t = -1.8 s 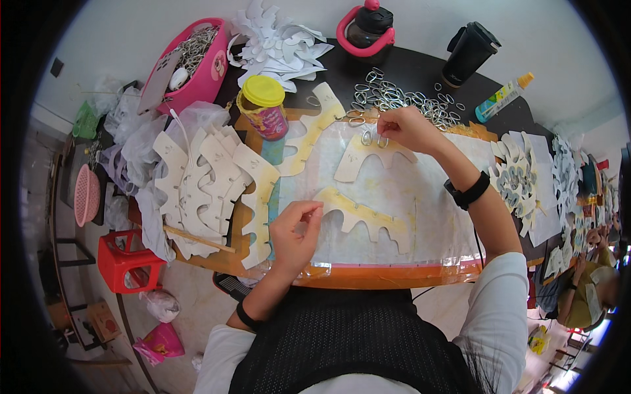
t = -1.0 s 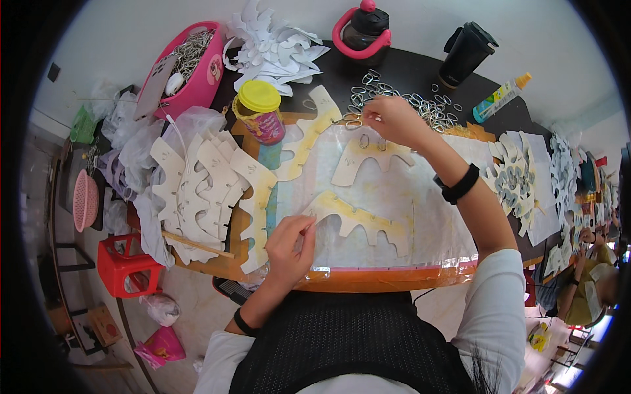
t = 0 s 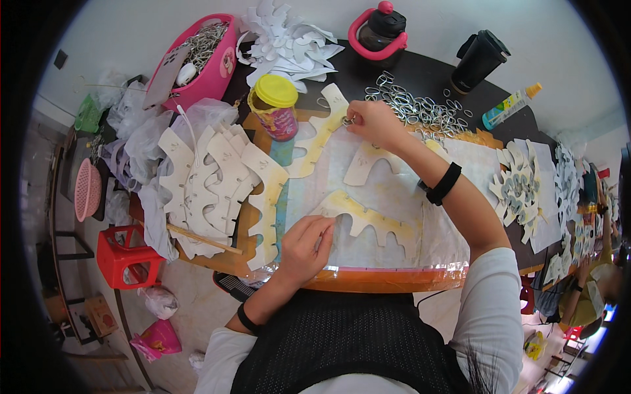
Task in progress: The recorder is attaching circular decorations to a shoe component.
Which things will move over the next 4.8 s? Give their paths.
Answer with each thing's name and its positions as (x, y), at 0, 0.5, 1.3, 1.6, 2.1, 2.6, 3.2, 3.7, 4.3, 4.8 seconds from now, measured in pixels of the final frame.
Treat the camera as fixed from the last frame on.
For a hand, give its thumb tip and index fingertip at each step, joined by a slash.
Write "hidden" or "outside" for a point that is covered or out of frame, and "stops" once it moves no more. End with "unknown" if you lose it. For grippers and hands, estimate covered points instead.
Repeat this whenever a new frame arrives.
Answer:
oval metal ring: hidden (368, 108) (331, 153) (320, 210) (343, 126) (341, 132) (345, 133) (335, 130) stops
oval metal ring: hidden hidden (334, 160) (318, 214) (293, 210) (301, 210) (303, 208) hidden hidden (302, 208)
left hand: (331, 225)/(333, 218) (332, 225)/(335, 218) (321, 215)/(313, 196) (318, 215)/(311, 201) (291, 212)/(288, 200) (299, 212)/(298, 201) (300, 212)/(300, 201) unknown
right hand: (355, 127)/(354, 119) (375, 104)/(372, 103) (347, 154)/(328, 147) (336, 214)/(322, 201) (353, 122)/(356, 119) (349, 135)/(351, 132) (354, 138)/(360, 138) (344, 133)/(348, 131) (342, 131)/(343, 131) (324, 167)/(324, 159)

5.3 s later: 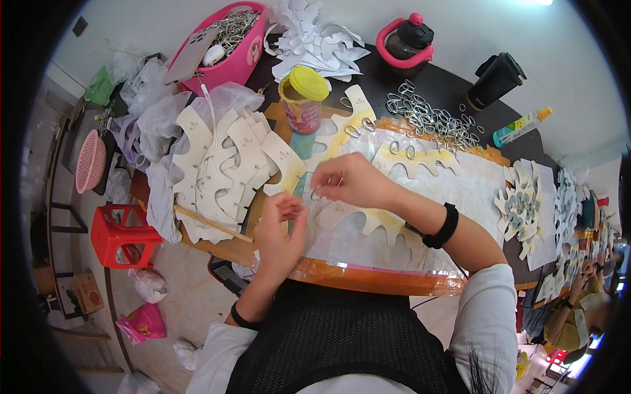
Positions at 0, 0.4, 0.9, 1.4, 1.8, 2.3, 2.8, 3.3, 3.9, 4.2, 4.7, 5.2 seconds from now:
cream scalloped shoe piece: (288, 184) (283, 195) (303, 216) (309, 218) (305, 217) (304, 217) stops
oval metal ring: (314, 194) (316, 176) (312, 190) (308, 201) stops
oval metal ring: hidden hidden hidden hidden hidden hidden (395, 128) (374, 146) (311, 216) stops
left hand: (306, 210)/(296, 198) (277, 257)/(277, 242) (311, 274)/(320, 261) (335, 274)/(343, 257) (340, 274)/(341, 262) (331, 269)/(326, 261) (304, 240)/(302, 233) (300, 227)/(297, 220) (297, 224)/(297, 211) (295, 226)/(298, 215) (292, 232)/(303, 220) (291, 231)/(295, 214)
right hand: (325, 190)/(320, 185) (331, 177)/(328, 171) (327, 185)/(326, 180) (322, 196)/(322, 192) (320, 196)/(321, 193) (393, 130)/(387, 126) (410, 131)/(407, 126) (380, 142)/(376, 137) (318, 205)/(315, 202) (319, 211)/(318, 206) (361, 169)/(358, 164) (481, 127)/(482, 142)

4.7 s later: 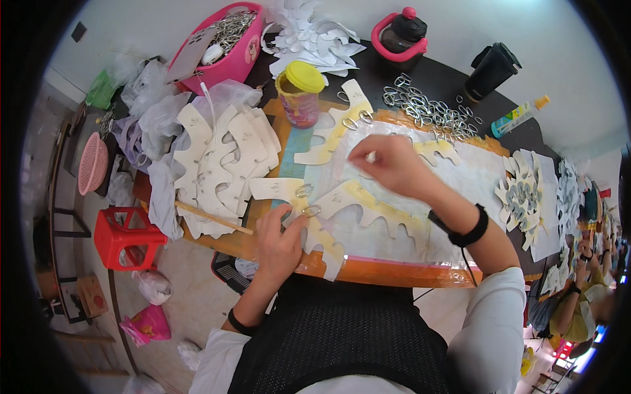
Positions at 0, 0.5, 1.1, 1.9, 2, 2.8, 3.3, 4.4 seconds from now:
oval metal ring: hidden hidden (461, 132) (320, 231) stops
oval metal ring: hidden hidden hidden hidden hidden (452, 127) (438, 129) (332, 242)
left hand: (294, 227)/(305, 214) (293, 226)/(297, 208) (293, 226)/(296, 209) (299, 240)/(308, 226) (299, 241)/(309, 227) (296, 237)/(310, 221) (299, 237)/(310, 220) (312, 252)/(327, 243)
right hand: (361, 162)/(358, 157) (481, 119)/(482, 134) (465, 132)/(468, 129) (326, 228)/(321, 223) (326, 228)/(321, 223) (462, 127)/(458, 120) (445, 125)/(440, 117) (356, 222)/(351, 209)

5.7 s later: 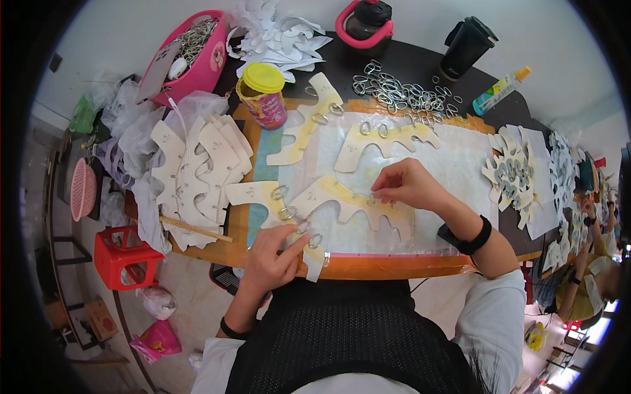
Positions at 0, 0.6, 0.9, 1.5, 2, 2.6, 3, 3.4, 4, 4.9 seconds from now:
oval metal ring: hidden hidden hidden hidden (428, 114) (421, 118) (401, 188) (391, 199) stops
right hand: (380, 193)/(378, 192) (388, 184)/(384, 179) (386, 189)/(385, 186) (386, 195)/(382, 194) (437, 116)/(436, 110) (430, 113)/(425, 106) (410, 185)/(404, 179) (400, 198)/(396, 193) (435, 134)/(436, 132) (324, 258)/(336, 234)

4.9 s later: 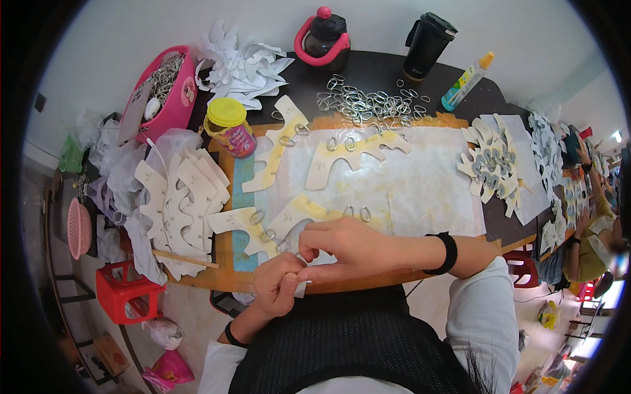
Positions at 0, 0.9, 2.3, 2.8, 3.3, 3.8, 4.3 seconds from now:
oval metal ring: hidden (421, 95) (287, 155) stops
oval metal ring: hidden hidden hidden (417, 94) (405, 93) (336, 147) (336, 207)
left hand: (298, 270)/(303, 274) (269, 259)/(268, 249) (260, 268)/(266, 273) (264, 269)/(267, 270) (250, 270)/(260, 278) (259, 269)/(266, 274) (262, 267)/(267, 267)
right hand: (308, 278)/(317, 254) (426, 93)/(423, 86) (299, 150)/(301, 148) (423, 97)/(422, 94) (408, 100)/(406, 92) (356, 157)/(343, 152) (347, 200)/(341, 197)

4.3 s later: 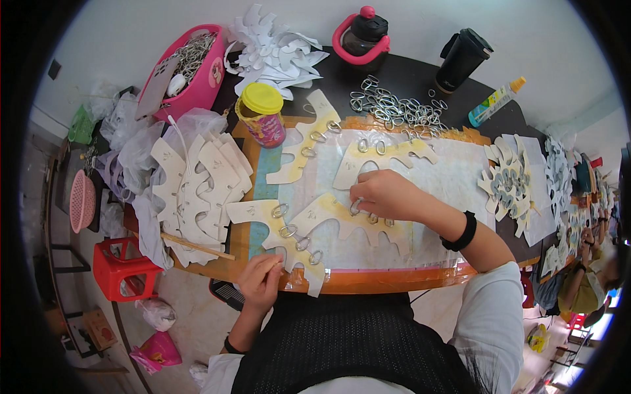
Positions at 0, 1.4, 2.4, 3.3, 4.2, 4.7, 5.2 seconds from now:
oval metal ring: hidden (304, 156) (302, 165) stops
oval metal ring: hidden hidden hidden hidden (437, 118) (429, 116) (398, 136)
left hand: (273, 260)/(278, 261) (274, 274)/(273, 275) (278, 263)/(278, 259) (269, 265)/(273, 273) (268, 261)/(264, 267) (269, 261)/(265, 263) (259, 260)/(265, 269)
right hand: (365, 201)/(359, 197) (318, 156)/(314, 154) (313, 160)/(302, 157) (412, 98)/(411, 94) (442, 117)/(442, 110) (435, 115)/(430, 110) (409, 136)/(402, 131)

